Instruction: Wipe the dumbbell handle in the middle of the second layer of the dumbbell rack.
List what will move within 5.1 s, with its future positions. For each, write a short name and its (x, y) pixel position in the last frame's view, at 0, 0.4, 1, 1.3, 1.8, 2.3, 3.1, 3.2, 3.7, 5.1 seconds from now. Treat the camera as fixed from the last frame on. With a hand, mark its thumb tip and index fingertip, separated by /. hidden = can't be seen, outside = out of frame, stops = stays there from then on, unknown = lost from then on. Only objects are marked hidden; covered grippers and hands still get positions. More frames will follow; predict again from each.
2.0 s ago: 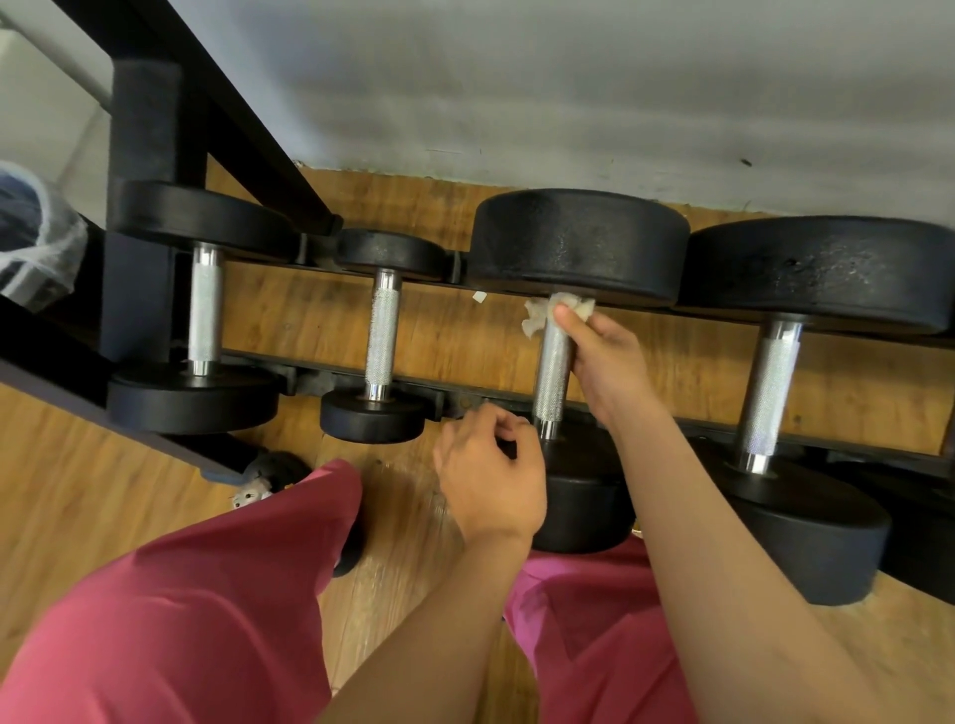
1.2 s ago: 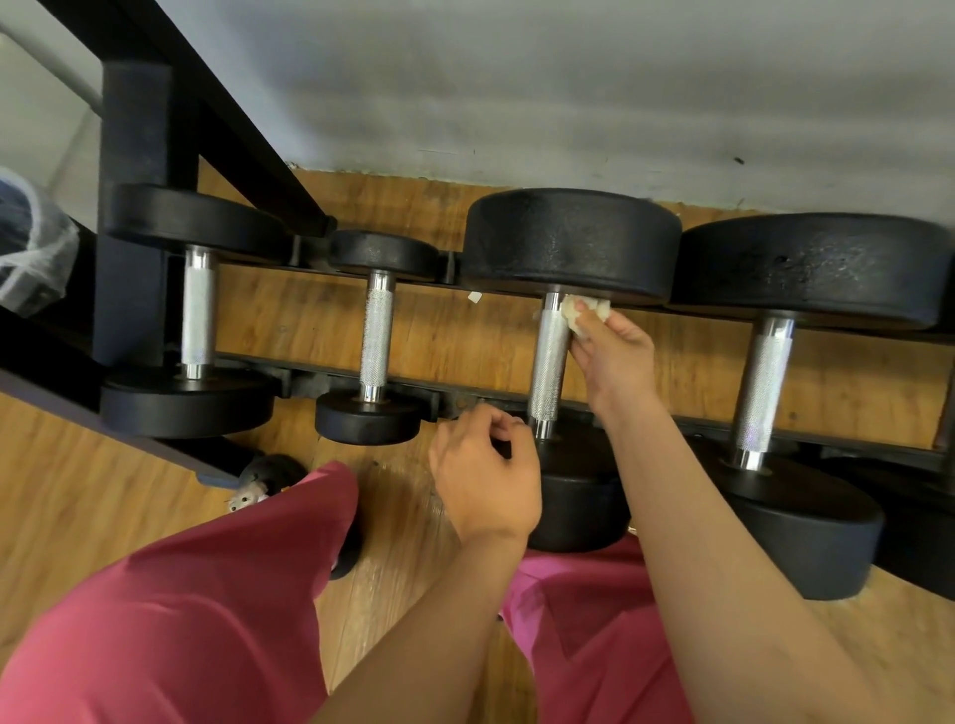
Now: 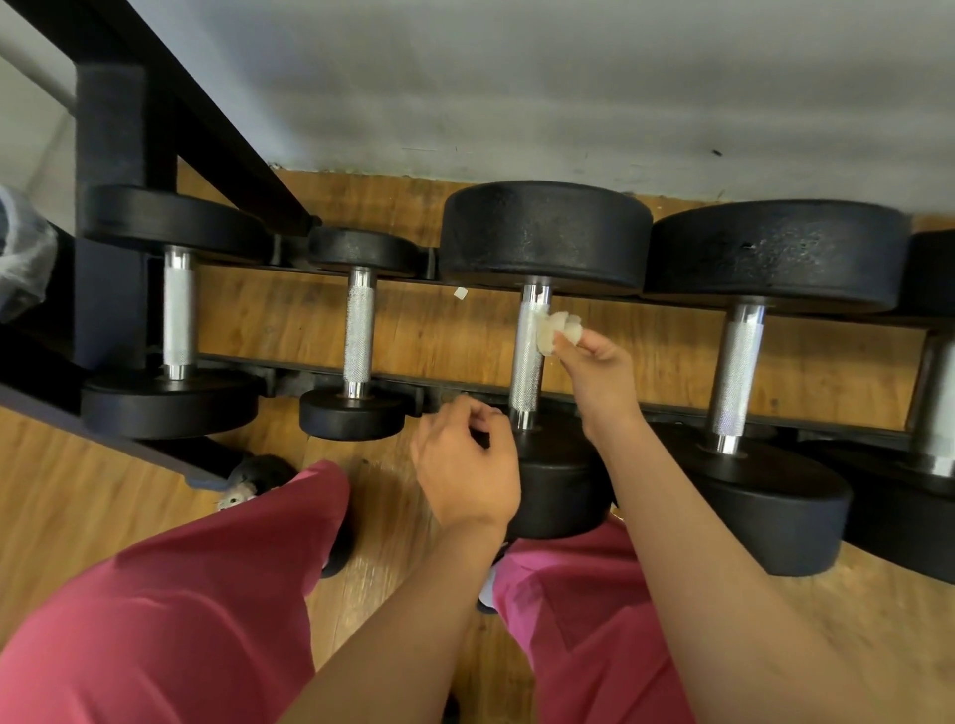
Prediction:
crumpled white wipe: (557, 330) (544, 350) (546, 376) (527, 396) (476, 405) (498, 399) (499, 403) (501, 406) (510, 414) (514, 409)
left hand: (490, 410)/(497, 422) (489, 409)/(497, 419) (493, 407)/(501, 418) (516, 409)/(483, 364) (474, 409)/(469, 390) (502, 415)/(489, 407) (506, 402)/(497, 393) (500, 396)/(506, 397) (509, 399)/(514, 397) (530, 425)/(504, 426)
right hand: (551, 336)/(549, 321) (540, 354)/(539, 338) (542, 379)/(538, 374) (525, 407)/(516, 386) (533, 398)/(524, 403) (578, 422)/(555, 424) stops

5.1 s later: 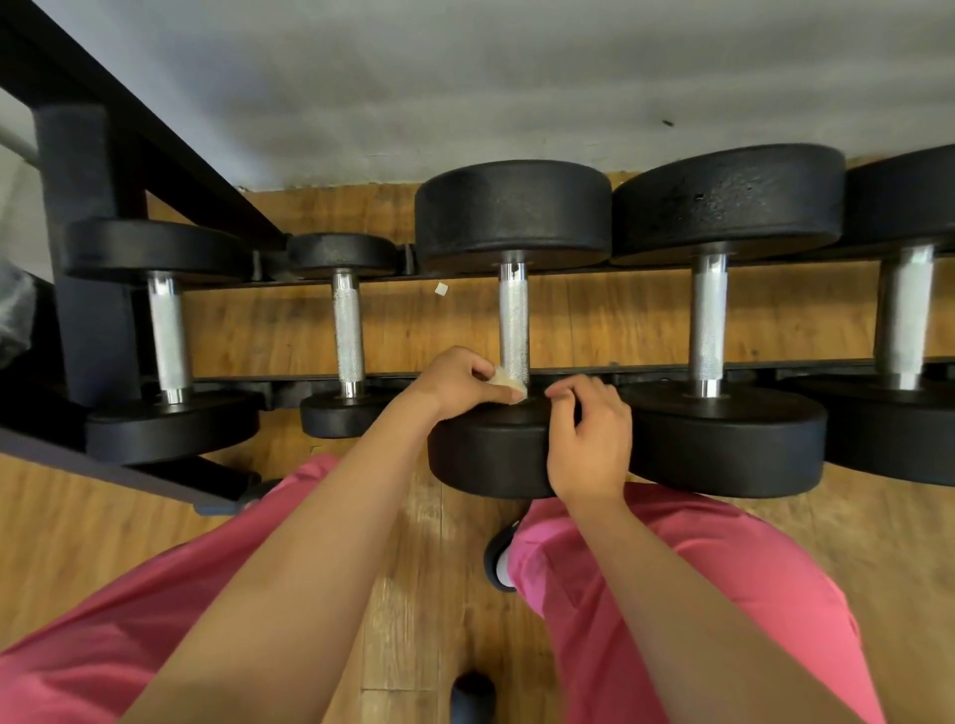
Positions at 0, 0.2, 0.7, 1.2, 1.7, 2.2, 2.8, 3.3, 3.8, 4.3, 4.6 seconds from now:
crumpled white wipe: (507, 385) (495, 381) (496, 374) (508, 370) (493, 370) (500, 360) (510, 352) (506, 344) (493, 338) (493, 327) (506, 325)
left hand: (525, 398)/(500, 402) (514, 393)/(495, 398) (513, 381)/(499, 376) (531, 375)/(513, 367) (516, 369)/(488, 371) (494, 373)/(498, 354) (515, 354)/(506, 344) (518, 352)/(507, 347) (510, 345)/(498, 341) (508, 344)/(504, 333) (508, 328)/(508, 323)

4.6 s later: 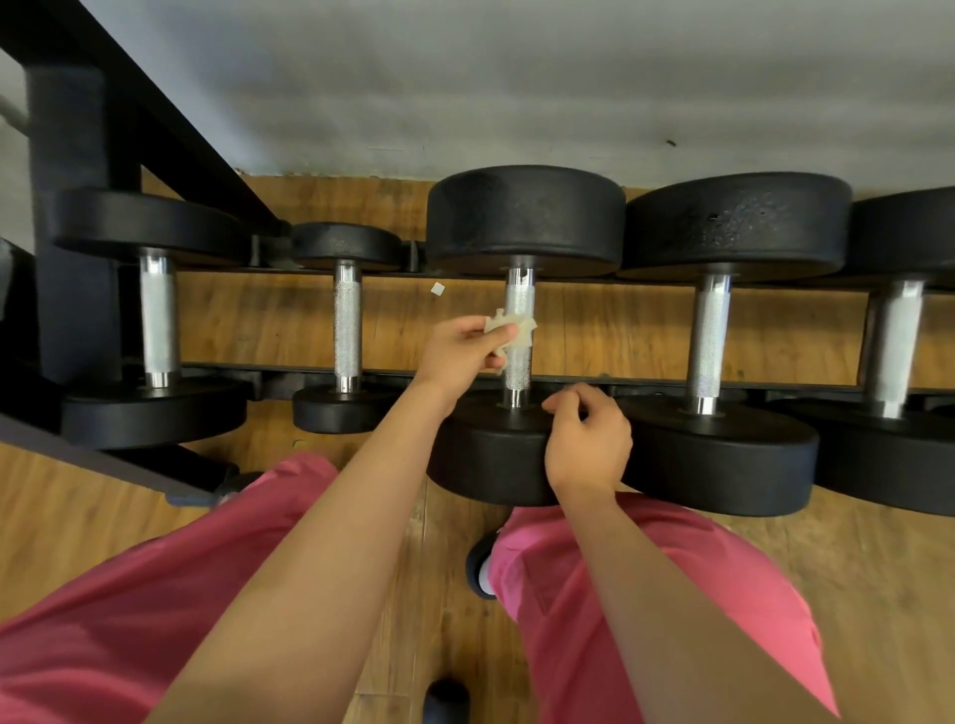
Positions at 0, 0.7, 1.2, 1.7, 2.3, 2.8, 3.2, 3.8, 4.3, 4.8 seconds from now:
crumpled white wipe: (510, 328) (501, 315) (492, 311) (503, 291) (525, 281) (513, 280) (513, 306) (516, 391) (601, 417) (729, 292)
left hand: (512, 331)/(512, 327) (517, 313)/(515, 310) (514, 306)/(508, 305) (499, 301)/(505, 287) (537, 273)/(522, 280) (514, 272)/(511, 284) (520, 309)/(514, 313) (522, 406)/(501, 419) (602, 424)/(587, 417) (581, 303)/(572, 240)
right hand: (571, 397)/(542, 403) (572, 399)/(542, 403) (571, 398)/(542, 404) (571, 398)/(543, 404) (571, 399)/(542, 405) (571, 398)/(543, 405) (573, 397)/(544, 405) (550, 389)/(536, 401) (590, 411)/(584, 413) (721, 290)/(727, 288)

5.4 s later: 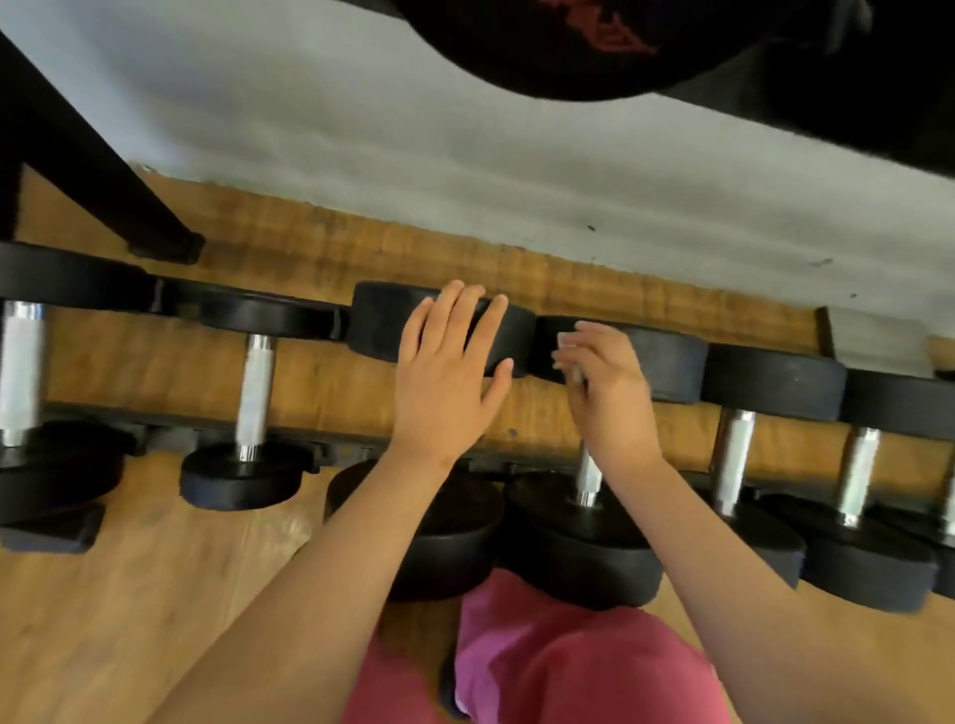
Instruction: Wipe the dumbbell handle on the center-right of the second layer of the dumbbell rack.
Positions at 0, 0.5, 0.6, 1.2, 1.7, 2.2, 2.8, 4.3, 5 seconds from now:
crumpled white wipe: (569, 346) (639, 333) (591, 327) (559, 328) (665, 359) (680, 366) (656, 517) (604, 494) (590, 488)
left hand: (502, 351)/(490, 295) (496, 337)/(493, 304) (494, 338)/(491, 304) (496, 341)/(487, 303) (492, 341)/(486, 301) (497, 346)/(477, 294) (506, 465)/(505, 423) (565, 492)/(572, 497) (565, 493)/(571, 499)
right hand: (570, 367)/(564, 356) (646, 359)/(634, 346) (591, 361)/(576, 347) (566, 368)/(555, 347) (669, 383)/(659, 368) (679, 392)/(671, 376) (660, 527)/(652, 526) (608, 491)/(603, 488) (576, 501)/(592, 489)

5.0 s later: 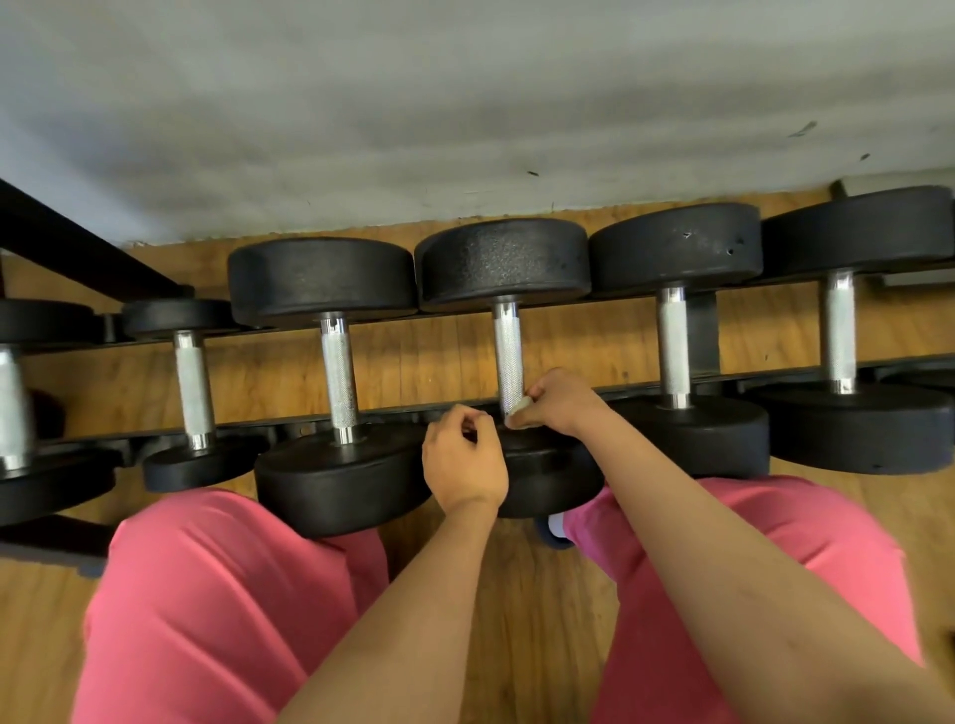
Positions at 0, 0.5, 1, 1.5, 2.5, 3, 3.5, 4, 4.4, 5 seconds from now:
crumpled white wipe: (519, 409) (529, 402) (524, 401) (527, 401) (529, 405) (525, 379) (528, 397) (526, 386) (527, 391) (529, 373)
right hand: (502, 423)/(525, 410) (511, 414)/(530, 406) (526, 404)/(521, 392) (524, 412)/(530, 410) (520, 416)/(524, 412) (513, 393)/(524, 370) (524, 407)/(527, 391) (518, 403)/(516, 382) (518, 404)/(523, 393) (511, 378)/(523, 371)

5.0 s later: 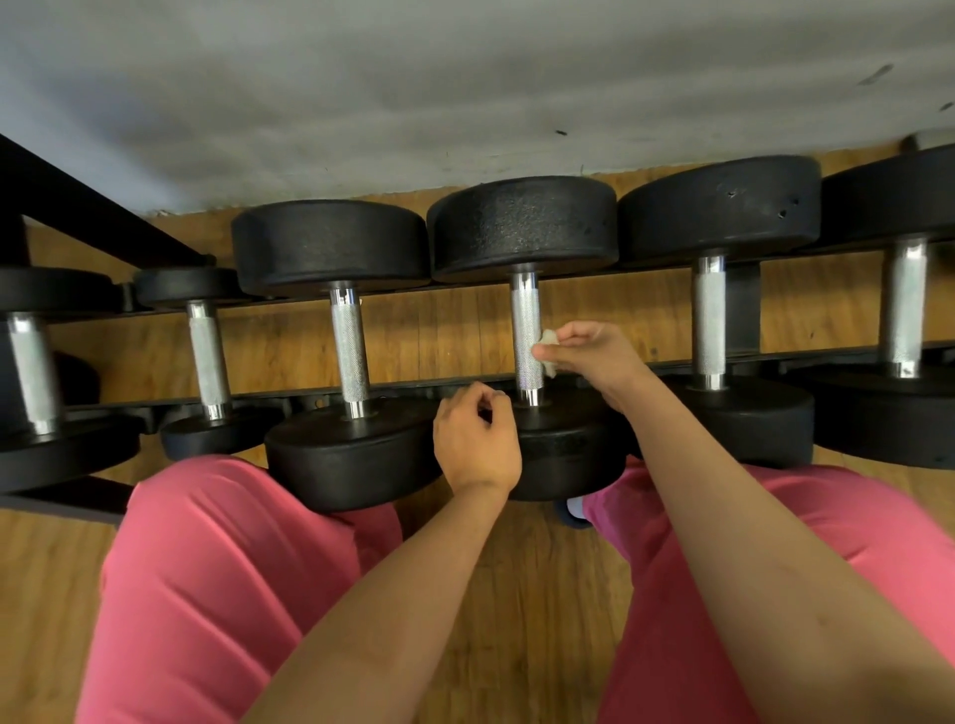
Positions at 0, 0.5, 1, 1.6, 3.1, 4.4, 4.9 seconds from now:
crumpled white wipe: (548, 349) (541, 350) (539, 353) (548, 333) (543, 335) (512, 418) (458, 403)
left hand: (491, 391)/(506, 406) (491, 392)/(504, 407) (491, 391)/(505, 406) (490, 393)/(504, 407) (489, 393)/(503, 408) (505, 411)/(518, 391) (445, 391)/(441, 399)
right hand: (528, 354)/(541, 347) (547, 342)/(542, 332) (529, 350)/(536, 339) (538, 325)/(546, 317) (534, 324)/(542, 326) (524, 392)/(524, 381) (568, 410)/(564, 409)

